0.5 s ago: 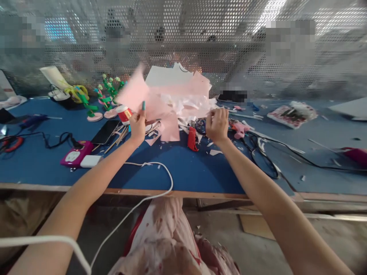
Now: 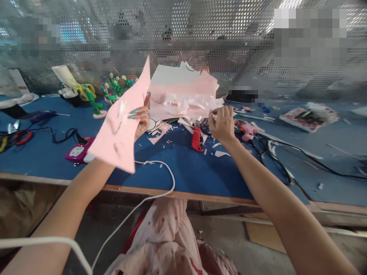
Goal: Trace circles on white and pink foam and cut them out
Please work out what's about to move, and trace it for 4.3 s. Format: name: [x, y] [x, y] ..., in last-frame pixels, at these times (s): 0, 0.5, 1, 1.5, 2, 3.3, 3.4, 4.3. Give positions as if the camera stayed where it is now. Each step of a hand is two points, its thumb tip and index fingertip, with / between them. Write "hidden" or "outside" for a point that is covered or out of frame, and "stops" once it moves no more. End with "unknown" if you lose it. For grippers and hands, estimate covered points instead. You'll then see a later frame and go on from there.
long pink foam strip: [123, 122] [193, 149] [191, 155] stops
white marker pen: hidden hidden hidden hidden hidden [190, 135] [190, 134] [190, 127]
left hand: [141, 104]/[149, 105] [177, 136]/[182, 121] [159, 127]/[151, 115] [158, 125]/[149, 110] [154, 123]/[156, 114] [180, 138]/[176, 139] [178, 137]/[174, 139] [176, 135]/[177, 135]
right hand: [209, 115]/[207, 114] [192, 123]/[190, 120] [187, 130]/[191, 134] [196, 139]/[196, 133] [204, 129]/[202, 123] [188, 122]/[179, 122] [193, 120]/[184, 119] [195, 129]/[190, 124]

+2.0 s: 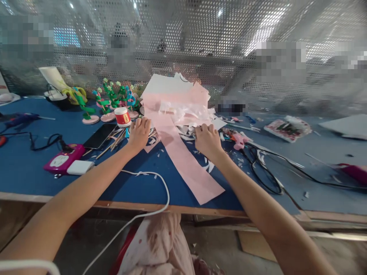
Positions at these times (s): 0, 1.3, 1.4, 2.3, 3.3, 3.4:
white marker pen: hidden [185, 144] [186, 143] [186, 136] [185, 142] [183, 139]
left hand: [149, 130]/[151, 121] [175, 147]/[170, 147] [173, 145]/[169, 148] [171, 143]/[172, 143] [173, 148]/[171, 147] [176, 149]/[173, 143]
right hand: [199, 138]/[197, 132] [184, 131]/[175, 130] [188, 129]/[179, 128] [190, 137]/[185, 132] [180, 142]/[183, 144] [183, 139]/[183, 138]

